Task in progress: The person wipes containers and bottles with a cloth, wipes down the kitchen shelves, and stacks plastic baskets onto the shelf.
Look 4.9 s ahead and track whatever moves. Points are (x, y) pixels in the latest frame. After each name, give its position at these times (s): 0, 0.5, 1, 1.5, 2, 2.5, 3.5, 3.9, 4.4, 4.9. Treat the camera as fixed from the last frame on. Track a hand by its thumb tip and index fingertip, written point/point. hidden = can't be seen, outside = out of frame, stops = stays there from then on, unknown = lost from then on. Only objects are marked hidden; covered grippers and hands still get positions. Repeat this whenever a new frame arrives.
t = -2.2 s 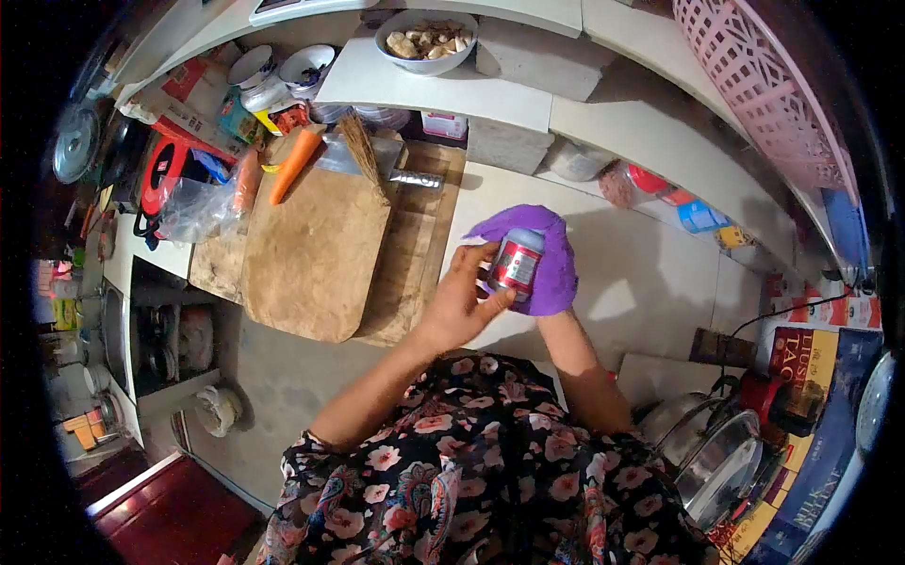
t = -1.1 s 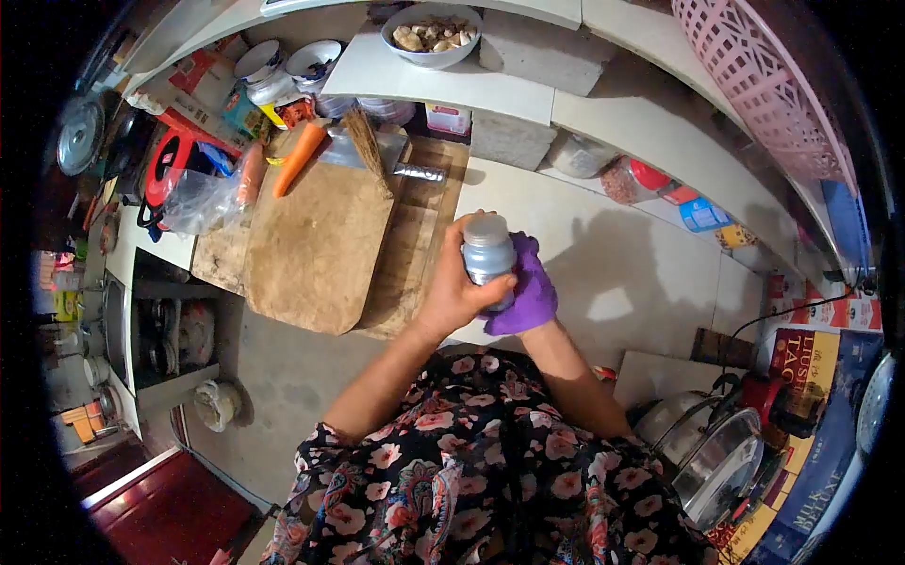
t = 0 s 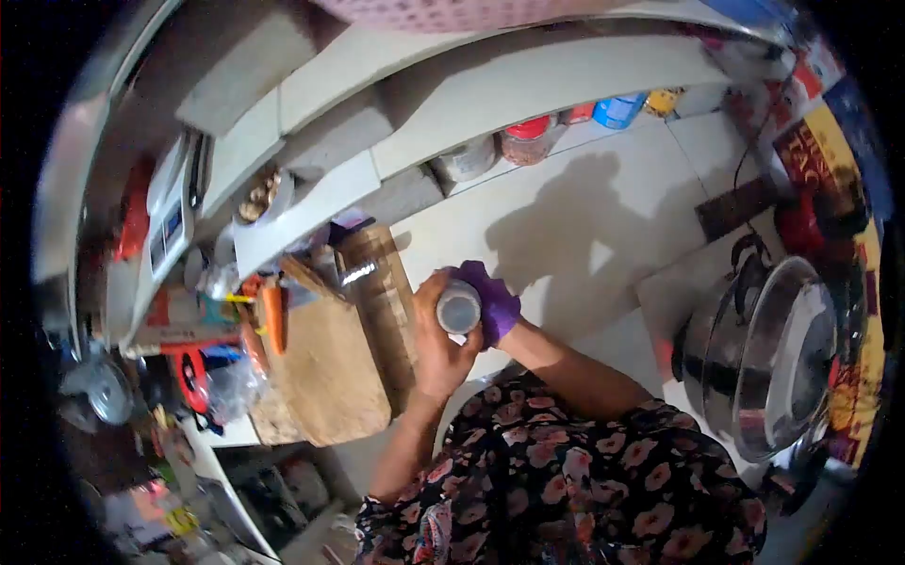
purple cloth: (493, 301) (531, 302) (549, 300) (540, 288) (563, 289) (561, 266) (444, 325) (449, 342) (445, 327) (456, 308)
small spice jar with red label and grey lid: (458, 308) (481, 94) hidden hidden hidden hidden hidden hidden hidden hidden
clear bottle with purple cap: hidden hidden hidden hidden hidden (485, 193) (456, 376) (438, 388) (428, 379) (431, 347)
left hand: (477, 319)/(445, 279) (504, 111)/(471, 76) (459, 33)/(440, 24) (408, 64)/(390, 51) (375, 54)/(364, 49) (517, 223)/(468, 175) (470, 412)/(448, 352) (449, 410)/(452, 355) (427, 411)/(434, 355) (455, 373)/(398, 335)
right hand: (436, 307)/(442, 287) (519, 270)/(517, 290) (538, 267)/(529, 291) (523, 257)/(526, 283) (553, 252)/(553, 292) (530, 246)/(532, 224) (421, 346)/(422, 339) (425, 360)/(422, 348) (417, 339)/(416, 338) (422, 310)/(425, 301)

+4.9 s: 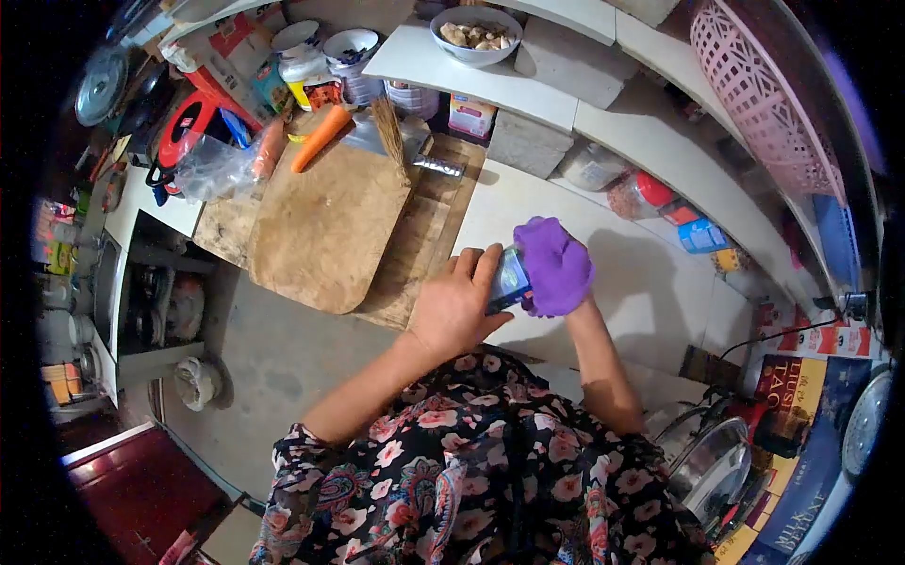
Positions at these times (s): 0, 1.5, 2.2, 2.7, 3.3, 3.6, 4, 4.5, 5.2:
purple cloth: (553, 266) (517, 258) (540, 234) (552, 244) (541, 270) (559, 291) (586, 242) (640, 160) (620, 141)
clear bottle with purple cap: (506, 278) (496, 245) (517, 268) (513, 260) (503, 237) (531, 261) (459, 209) (469, 253) (506, 271)
left hand: (505, 315)/(495, 245) (502, 291)/(483, 228) (517, 287)/(519, 258) (534, 274)/(500, 236) (523, 259)/(491, 212) (551, 295)/(517, 225) (497, 238)/(442, 183) (497, 275)/(449, 222) (529, 301)/(488, 240)
right hand: (528, 243)/(528, 239) (502, 247)/(547, 218) (555, 222)/(518, 219) (537, 225)/(527, 210) (499, 248)/(501, 225) (557, 238)/(523, 229) (588, 189)/(589, 189) (635, 134)/(645, 127) (614, 96)/(615, 91)

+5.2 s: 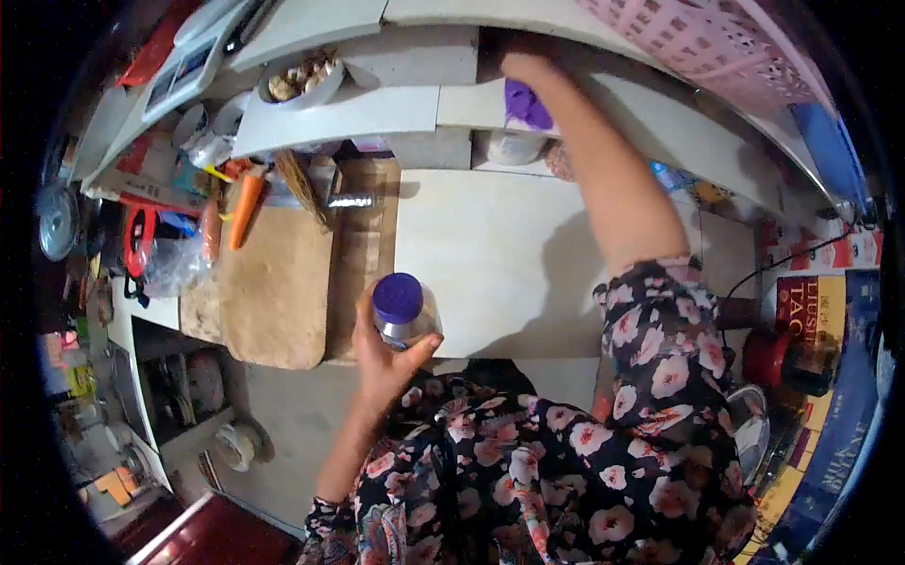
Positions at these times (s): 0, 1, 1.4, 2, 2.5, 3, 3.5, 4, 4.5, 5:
purple cloth: (526, 103) (501, 97) (344, 133) (433, 292) stops
clear bottle with purple cap: (406, 312) (367, 289) (351, 292) (414, 248) (545, 48) hidden hidden hidden hidden hidden
clear jar with beige contents: hidden hidden hidden hidden hidden hidden hidden (681, 84) (674, 80) (648, 89)
left hand: (438, 336)/(380, 285) (397, 311)/(350, 259) (378, 315)/(333, 269) (441, 274)/(379, 213) (454, 301)/(402, 235) (448, 309)/(399, 250) (457, 313)/(416, 261) (454, 316)/(413, 262) (446, 322)/(405, 269) (449, 324)/(416, 268)
right hand: (501, 56)/(504, 49) (498, 138)/(490, 116) (365, 148)/(346, 140) (421, 287)/(423, 211) (526, 64)/(561, 42) (516, 31)/(537, 7) (730, 96)/(734, 89) (686, 84)/(697, 72) (673, 62)/(695, 57) (643, 100)/(669, 90)

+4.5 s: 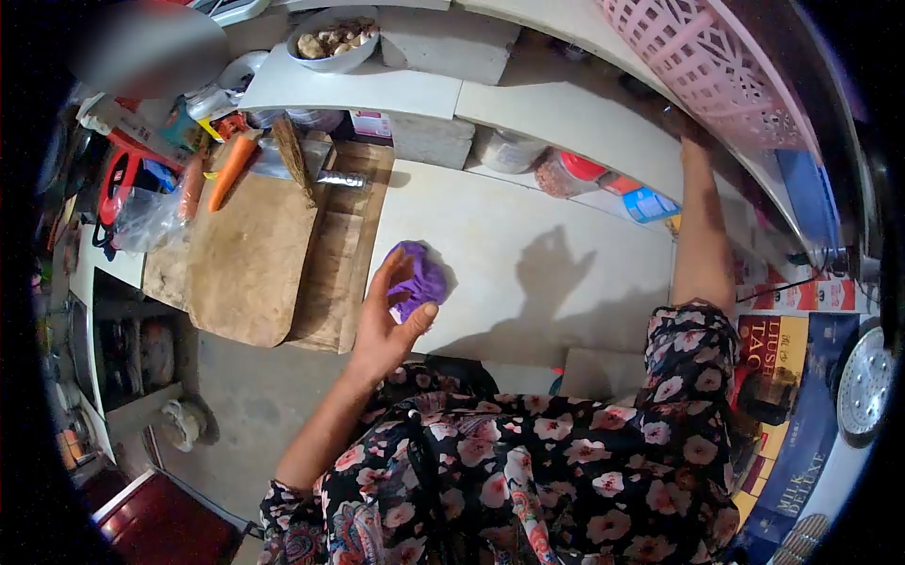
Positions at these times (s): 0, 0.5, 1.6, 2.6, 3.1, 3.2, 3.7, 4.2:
purple cloth: (419, 280) (419, 280) (419, 280) (414, 276) (440, 271) (442, 271) (448, 292) (475, 296)
clear jar with beige contents: (673, 119) (651, 122) (551, 78) stops
pink plastic basket: (707, 68) (707, 68) (707, 68) (707, 68) (707, 68) (707, 68) (707, 68) (736, 90)
left hand: (437, 307)/(399, 250) (439, 311)/(409, 252) (418, 299)/(395, 246) (396, 280)/(386, 242) (407, 278)/(402, 240) (412, 281)/(406, 242) (498, 143)/(507, 29) (641, 61)/(666, 15)
right hand: (677, 102)/(697, 101) (645, 132)/(670, 127) (521, 141)/(542, 125) (412, 307)/(406, 293) (432, 297)/(431, 287) (435, 292)/(434, 283) (445, 288)/(446, 280) (479, 288)/(476, 278)

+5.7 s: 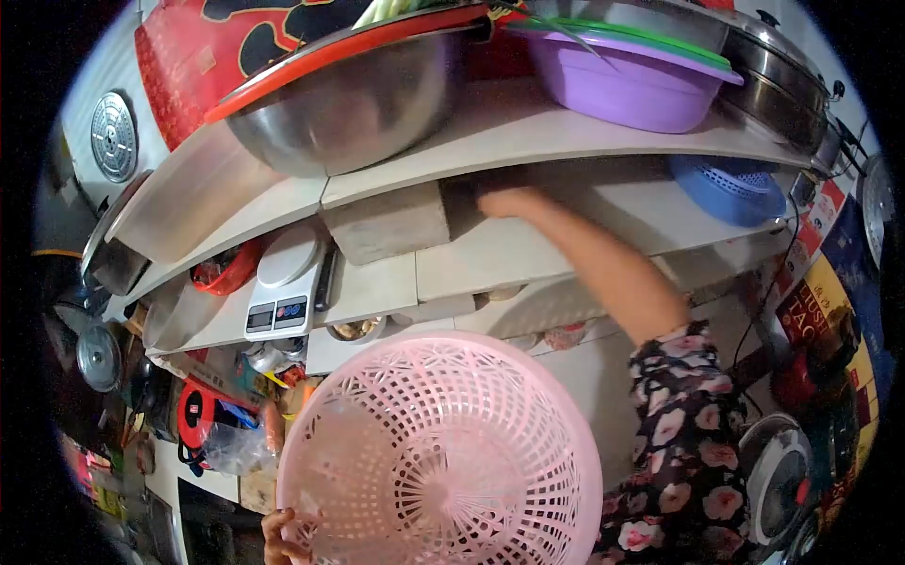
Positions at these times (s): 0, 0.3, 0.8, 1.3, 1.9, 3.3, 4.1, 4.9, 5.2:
purple cloth: hidden (469, 220) (575, 249) (676, 283) (730, 245) (742, 308) (665, 192) (748, 215) (781, 204)
pink plastic basket: (441, 466) (457, 461) (571, 408) (577, 205) (579, 227) (583, 257) (613, 252) stops
nested blue plastic baskets: (730, 188) (730, 188) (730, 188) (730, 188) (742, 197) (593, 208) (595, 191) (600, 191) (604, 188)
left hand: (319, 560)/(305, 550) (314, 553)/(297, 541) (394, 494)/(364, 441) (536, 257)/(520, 228) (529, 316)/(515, 295) (543, 277)/(526, 253) (553, 257)/(517, 214) (555, 254)/(482, 205) (554, 258)/(488, 201)
right hand: (486, 191)/(478, 173) (474, 226)/(461, 219) (596, 372)/(584, 362) (705, 266)/(717, 258) (750, 222)/(767, 217) (769, 300)/(760, 295) (674, 161)/(671, 150) (755, 222)/(753, 218) (786, 200)/(789, 197)

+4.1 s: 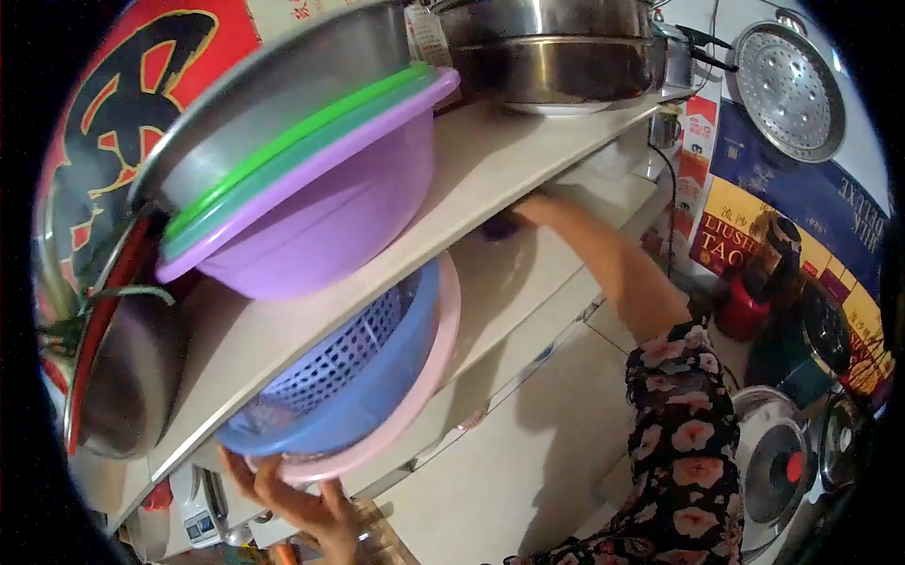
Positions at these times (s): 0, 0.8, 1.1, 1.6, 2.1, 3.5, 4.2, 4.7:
purple cloth: (499, 226) (605, 199) (642, 161) (574, 203) (496, 391) (635, 190) (625, 222) (643, 199)
pink plastic basket: (403, 403) (401, 399) (400, 400) (385, 396) (387, 408) stops
left hand: (322, 463)/(261, 450) (320, 463)/(231, 455) (324, 463)/(230, 453) (330, 457)/(244, 445) (320, 495)/(244, 468) (516, 383)/(513, 330) (525, 388)/(517, 335) (528, 391)/(518, 336)
right hand: (494, 188)/(489, 175) (616, 202)/(613, 198) (647, 153)/(648, 147) (573, 217)/(574, 214) (505, 369)/(488, 350) (634, 206)/(631, 195) (633, 222)/(620, 203) (636, 194)/(630, 184)

